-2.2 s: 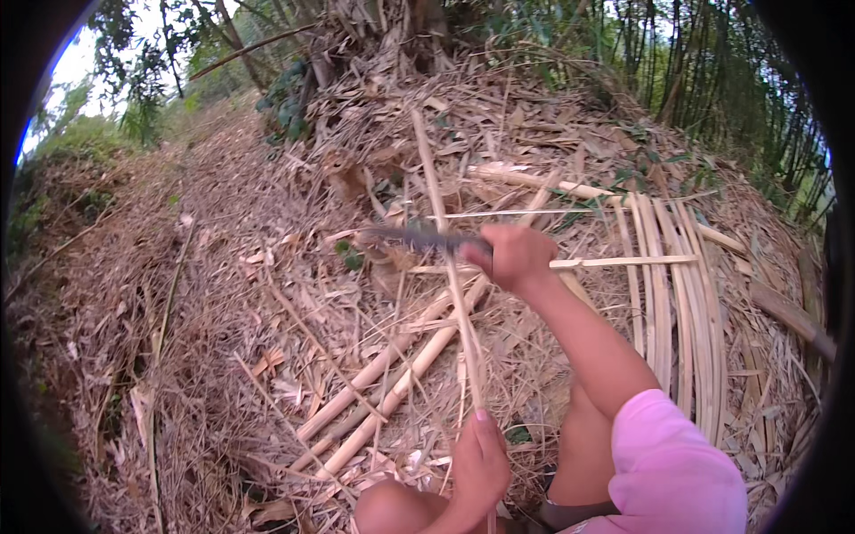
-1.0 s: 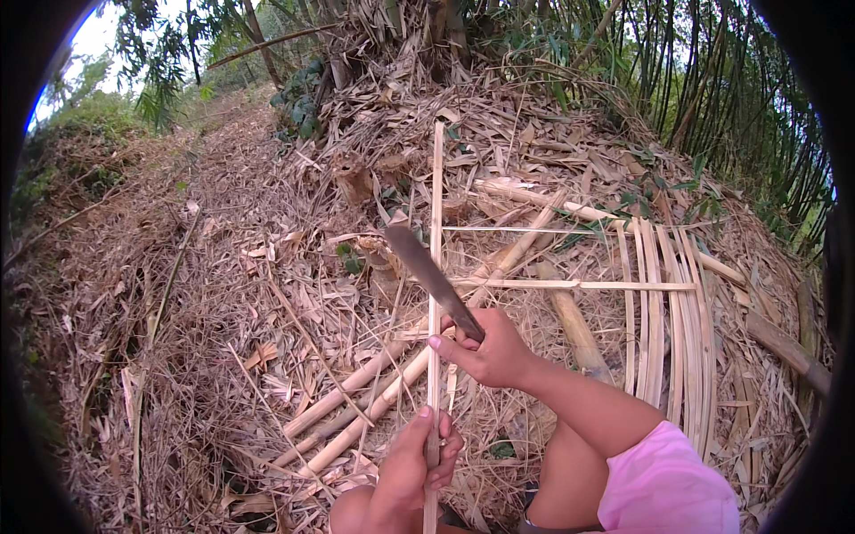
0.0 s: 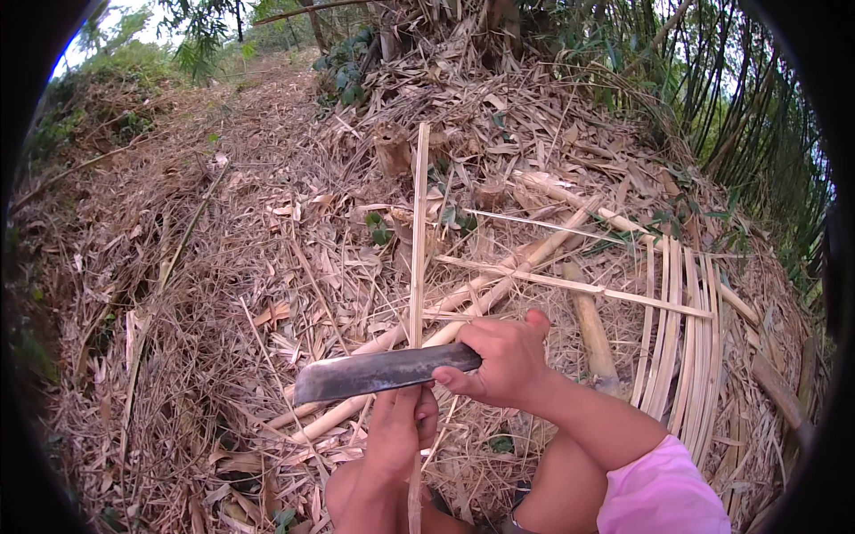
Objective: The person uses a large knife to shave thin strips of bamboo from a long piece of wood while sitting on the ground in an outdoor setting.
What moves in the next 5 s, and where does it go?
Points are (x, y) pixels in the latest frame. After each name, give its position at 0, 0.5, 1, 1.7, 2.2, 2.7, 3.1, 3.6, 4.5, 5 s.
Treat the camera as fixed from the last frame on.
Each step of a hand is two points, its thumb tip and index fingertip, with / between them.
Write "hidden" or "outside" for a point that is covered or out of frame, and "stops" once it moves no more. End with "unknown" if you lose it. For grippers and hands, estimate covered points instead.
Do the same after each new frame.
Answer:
large knife with reddish handle: (427, 364) (429, 366) (580, 214) (424, 376) (431, 325) (460, 263) (429, 352) (469, 235) (429, 341) (418, 320)
long flat bamboo strip: (415, 320) (434, 329) (494, 365) (437, 336) (444, 351) (454, 354) (443, 340) (457, 360) (446, 352) (430, 358)
left hand: (412, 375)/(428, 397) (439, 405)/(448, 416) (479, 437)/(484, 454) (434, 384)/(451, 404) (440, 388)/(459, 407) (453, 394)/(465, 415) (446, 385)/(463, 392) (456, 411)/(475, 418) (448, 403)/(463, 403) (431, 402)/(450, 402)
right hand: (432, 378)/(470, 348) (437, 383)/(479, 334) (573, 210)/(571, 254) (431, 388)/(480, 354) (445, 337)/(482, 331) (474, 275)/(499, 285) (433, 361)/(470, 332) (479, 244)/(498, 272) (441, 350)/(476, 328) (434, 328)/(469, 323)

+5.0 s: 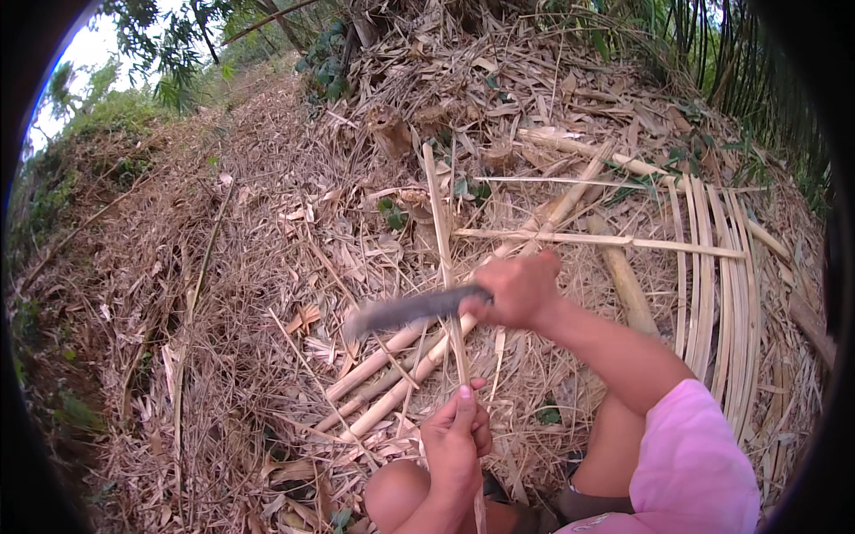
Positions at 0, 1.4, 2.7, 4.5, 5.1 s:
large knife with reddish handle: (441, 303) (469, 336) (468, 268) (498, 286) (497, 283)
long flat bamboo strip: (458, 342) (476, 303) (448, 333) (485, 385) (481, 391)
left hand: (465, 389)/(486, 385) (475, 360)/(501, 370) (454, 376)/(476, 395) (483, 433)/(496, 451) (478, 445)/(491, 463)
right hand: (458, 310)/(496, 297) (473, 351)/(510, 318) (480, 299)/(524, 281) (506, 305)/(527, 295) (504, 299)/(525, 302)

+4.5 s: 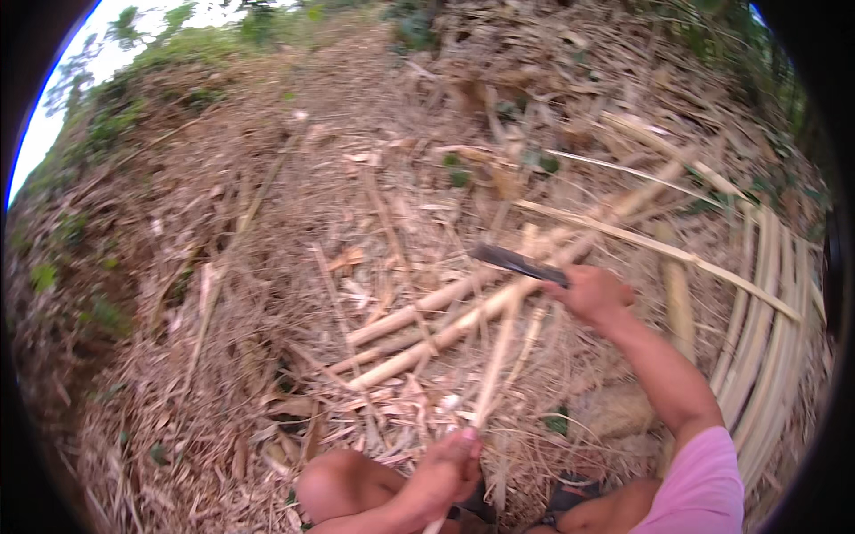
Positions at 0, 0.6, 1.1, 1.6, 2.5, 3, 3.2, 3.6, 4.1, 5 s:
large knife with reddish handle: (540, 271) (539, 268) (556, 269) (497, 329) (472, 370) (460, 386) (469, 365) (478, 379) (480, 368) (504, 334)
long flat bamboo strip: (492, 376) (485, 382) (461, 355) (466, 368) (475, 346) (468, 361) (466, 379) (471, 382) (471, 396) (482, 387)
left hand: (471, 429)/(479, 453) (462, 440)/(467, 464) (444, 417)/(464, 437) (460, 429)/(469, 452) (448, 422)/(468, 450) (446, 424)/(463, 454) (452, 423)/(463, 452) (456, 427)/(464, 454) (464, 427)/(472, 453) (470, 437)/(474, 467)
right hand: (542, 294)/(568, 290) (542, 287)/(564, 297) (542, 291)/(554, 309) (507, 338)/(543, 309) (484, 383)/(524, 348) (476, 384)/(516, 350) (483, 365)/(523, 346) (498, 347)/(535, 335) (499, 352)/(533, 339) (516, 323)/(547, 315)

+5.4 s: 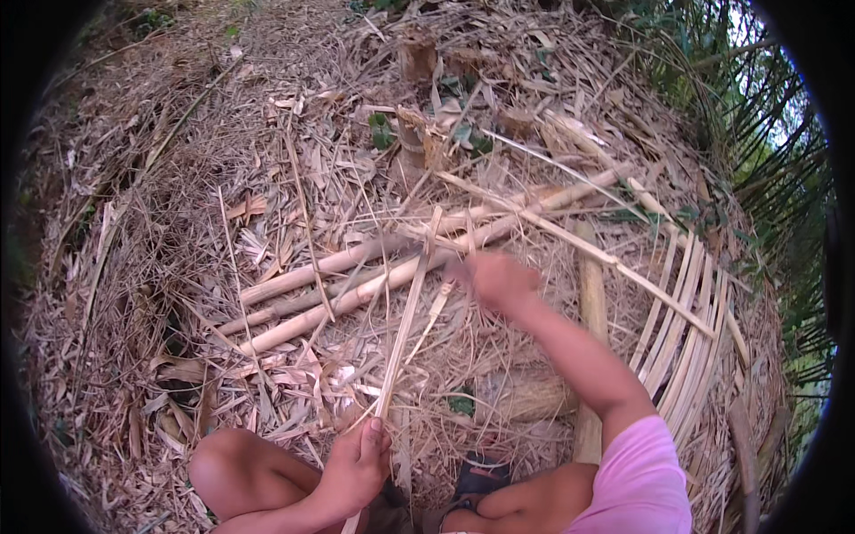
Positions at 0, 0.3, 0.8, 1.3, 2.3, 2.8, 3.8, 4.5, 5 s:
large knife with reddish handle: (441, 259) (445, 260) (474, 208) (444, 222) (427, 254) (468, 222) (360, 374) (429, 201) (461, 198)
long flat bamboo strip: (393, 366) (390, 366) (358, 326) (352, 301) (369, 325) (401, 288) (377, 293) (397, 319) (411, 300)
left hand: (371, 408)/(378, 442) (367, 417)/(375, 450) (345, 408)/(356, 442) (330, 367)/(347, 404) (362, 349)/(374, 370) (361, 399)/(383, 412) (360, 386)/(370, 406) (366, 408)/(377, 430) (377, 408)/(386, 432)
right hand: (441, 290)/(473, 287) (450, 282)/(480, 272) (488, 225)/(501, 255) (445, 238)/(436, 284) (378, 297)/(381, 308) (433, 250)/(423, 274) (380, 380)/(417, 332) (417, 249)/(445, 259) (481, 207)/(489, 233)

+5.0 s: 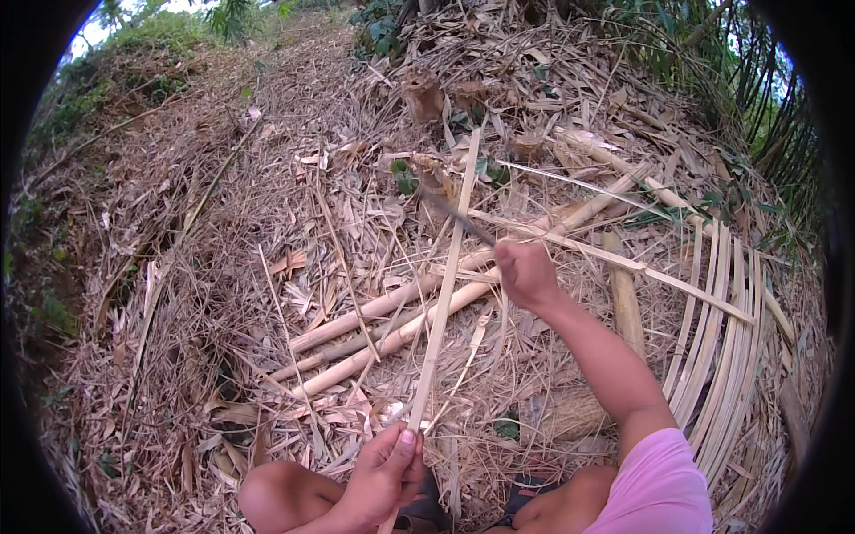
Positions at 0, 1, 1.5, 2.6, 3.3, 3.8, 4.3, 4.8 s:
large knife with reddish handle: (478, 232) (511, 233) (504, 218) (384, 413) (447, 338) (436, 364) (512, 240) (527, 238)
long flat bamboo strip: (437, 334) (468, 339) (451, 339) (399, 340) (407, 352) (433, 368) (443, 372) (469, 367)
left hand: (412, 433)/(421, 454) (443, 440)/(446, 440) (417, 432)/(425, 435) (396, 428)/(404, 440) (396, 402)/(415, 430) (427, 421)/(433, 439) (436, 438)/(437, 450) (450, 458)/(450, 477)
right hand: (496, 239)/(511, 261) (485, 244)/(474, 263) (468, 223)/(470, 248) (396, 432)/(438, 380) (454, 358)/(496, 324) (444, 382)/(483, 340) (518, 257)/(545, 268) (520, 248)/(547, 253)

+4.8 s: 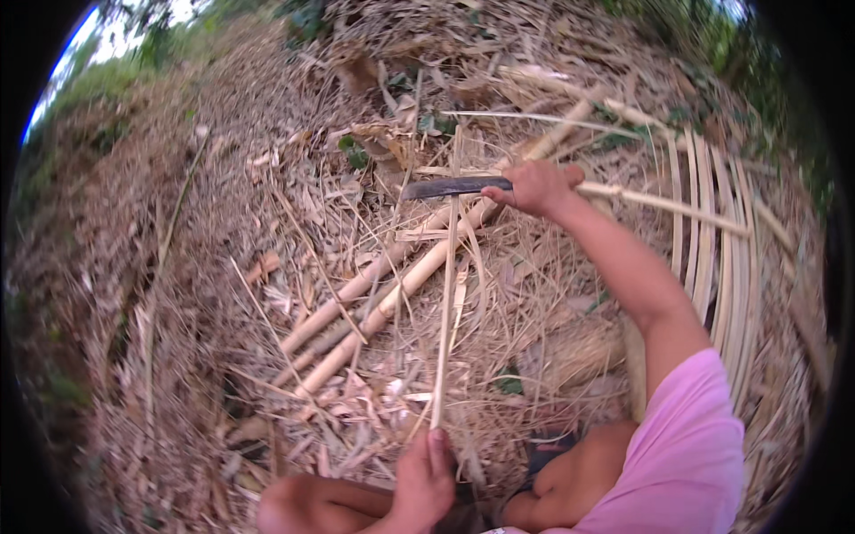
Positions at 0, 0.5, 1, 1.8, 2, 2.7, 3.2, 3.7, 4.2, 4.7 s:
large knife with reddish handle: (481, 186) (557, 143) (405, 228) (437, 165) (413, 178) (441, 168) (428, 174) (410, 187) (428, 159) (348, 211)
long flat bamboo strip: (445, 334) (347, 283) (129, 256) (166, 234) (171, 232) (190, 218) (174, 231) (173, 237) (275, 242) (258, 201)
left hand: (445, 433)/(452, 452) (360, 399)/(385, 413) (104, 243)/(116, 224) (205, 217)/(223, 209) (206, 216)/(227, 205) (196, 220)/(210, 202) (186, 231)/(201, 218) (170, 239)/(182, 226) (241, 255)/(219, 244) (257, 224)/(281, 228)
right hand: (474, 197)/(507, 198) (568, 125)/(560, 157) (377, 281)/(397, 295) (398, 209)/(417, 213) (391, 235)/(416, 222) (416, 217)/(437, 207) (402, 227)/(425, 214) (390, 241)/(416, 231) (414, 202)/(435, 190) (352, 223)/(398, 241)

